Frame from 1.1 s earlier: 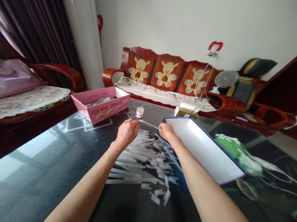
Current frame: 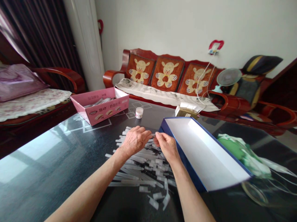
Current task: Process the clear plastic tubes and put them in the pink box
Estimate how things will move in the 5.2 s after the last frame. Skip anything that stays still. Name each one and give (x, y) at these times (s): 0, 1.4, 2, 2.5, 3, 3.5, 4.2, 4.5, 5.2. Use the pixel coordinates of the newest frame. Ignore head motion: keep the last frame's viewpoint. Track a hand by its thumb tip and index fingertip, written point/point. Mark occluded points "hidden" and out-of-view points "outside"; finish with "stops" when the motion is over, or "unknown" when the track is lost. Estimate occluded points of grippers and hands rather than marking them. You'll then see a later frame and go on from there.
clear plastic tube: (153, 135) (151, 136) (147, 133) (143, 125) (153, 130) (154, 135) (142, 128) (133, 131) (140, 123)
left hand: (151, 136)/(149, 136) (150, 137)/(148, 136) (148, 134)/(147, 134) (141, 121)/(139, 120) (147, 131)/(146, 130) (151, 139)/(152, 140) (144, 129)/(146, 134) (135, 122)/(136, 124) (139, 124)/(140, 123)
right hand: (156, 134)/(154, 135) (154, 134)/(153, 136) (157, 136)/(157, 134) (159, 132)/(156, 132) (165, 129)/(165, 129) (163, 129)/(161, 129) (153, 133)/(153, 131) (133, 147)/(133, 145) (161, 141)/(157, 140)

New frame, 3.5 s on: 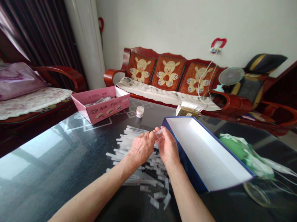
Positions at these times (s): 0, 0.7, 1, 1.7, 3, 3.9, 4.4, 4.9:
clear plastic tube: (155, 134) (143, 127) (133, 130) (140, 122) (146, 130) (146, 127) hidden hidden
left hand: (152, 138)/(153, 139) (145, 128)/(146, 133) (136, 121)/(137, 123) (140, 123)/(141, 122) (148, 133)/(150, 131) (124, 124)/(127, 124) (121, 121)/(124, 121) (121, 121)/(124, 120)
right hand: (164, 128)/(162, 128) (154, 132)/(154, 130) (134, 146)/(133, 144) (161, 141)/(158, 139) (167, 130)/(165, 127) (156, 129)/(153, 128) (144, 127)/(142, 127) (136, 127)/(135, 128)

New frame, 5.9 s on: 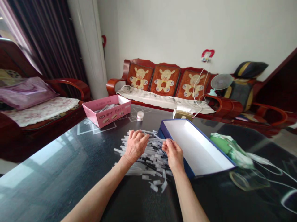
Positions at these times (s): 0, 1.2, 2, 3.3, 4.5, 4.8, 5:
clear plastic tube: (155, 139) (156, 142) (157, 143) (154, 142) (147, 138) (140, 126) (141, 127)
left hand: (147, 141)/(149, 136) (148, 142)/(149, 137) (153, 147)/(156, 143) (151, 144)/(149, 143) (146, 141)/(149, 137) (139, 127)/(141, 126) (138, 121)/(135, 121)
right hand: (167, 141)/(166, 141) (169, 143)/(166, 146) (162, 143)/(159, 150) (162, 145)/(160, 143) (161, 145)/(158, 143) (161, 144)/(158, 141) (160, 141)/(158, 138)

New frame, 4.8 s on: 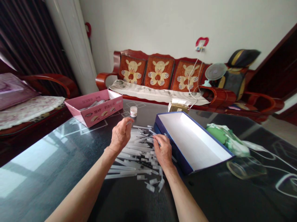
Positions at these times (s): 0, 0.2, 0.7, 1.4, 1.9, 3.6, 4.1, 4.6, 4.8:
clear plastic tube: (131, 122) (132, 123) (143, 128) (148, 135) (148, 135) (145, 134) (138, 125) hidden hidden
left hand: (130, 124)/(132, 122) (128, 117)/(125, 117) (138, 124)/(134, 124) (148, 137)/(146, 140) (150, 136)/(149, 143) (117, 122)/(118, 122) (113, 124)/(115, 124) (114, 124)/(116, 124) (116, 123)/(118, 122)
right hand: (156, 140)/(152, 137) (154, 137)/(152, 133) (153, 129)/(154, 130) (154, 129)/(153, 132) (154, 129)/(153, 129) (153, 132)/(153, 132) (142, 127)/(139, 128) (135, 130)/(134, 130) (133, 126)/(133, 127)

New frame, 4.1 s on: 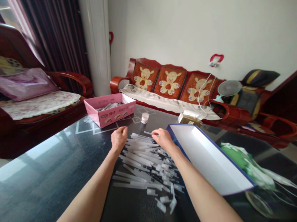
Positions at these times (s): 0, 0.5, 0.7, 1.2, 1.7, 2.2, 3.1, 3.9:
clear plastic tube: hidden (139, 135) (138, 130) (148, 134) (158, 141) (158, 142) stops
left hand: (126, 128)/(127, 128) (127, 128)/(128, 128) (129, 128)/(130, 127) (143, 134)/(145, 131) (158, 142)/(157, 141) (157, 143)/(154, 142) stops
right hand: (154, 136)/(151, 136) (146, 137)/(144, 137) (145, 133)/(144, 134) (154, 133)/(152, 133) (162, 138)/(162, 142) (162, 140)/(159, 145) stops

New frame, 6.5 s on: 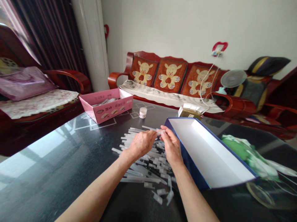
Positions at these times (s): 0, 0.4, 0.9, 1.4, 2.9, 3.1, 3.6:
clear plastic tube: (156, 133) (161, 141) (154, 130) (157, 126) hidden hidden hidden
clear plastic tube: hidden hidden hidden hidden (134, 117) (134, 125) (146, 126)
left hand: (156, 135)/(156, 137) (162, 141)/(161, 146) (155, 130)/(158, 132) (120, 121)/(122, 120) (124, 119)/(126, 118) (132, 122)/(134, 121) (135, 125)/(135, 126)
right hand: (163, 132)/(162, 127) (173, 128)/(168, 130) (156, 134)/(151, 134) (161, 127)/(159, 128) (139, 121)/(137, 123) (139, 126)/(137, 127) (158, 125)/(157, 125)

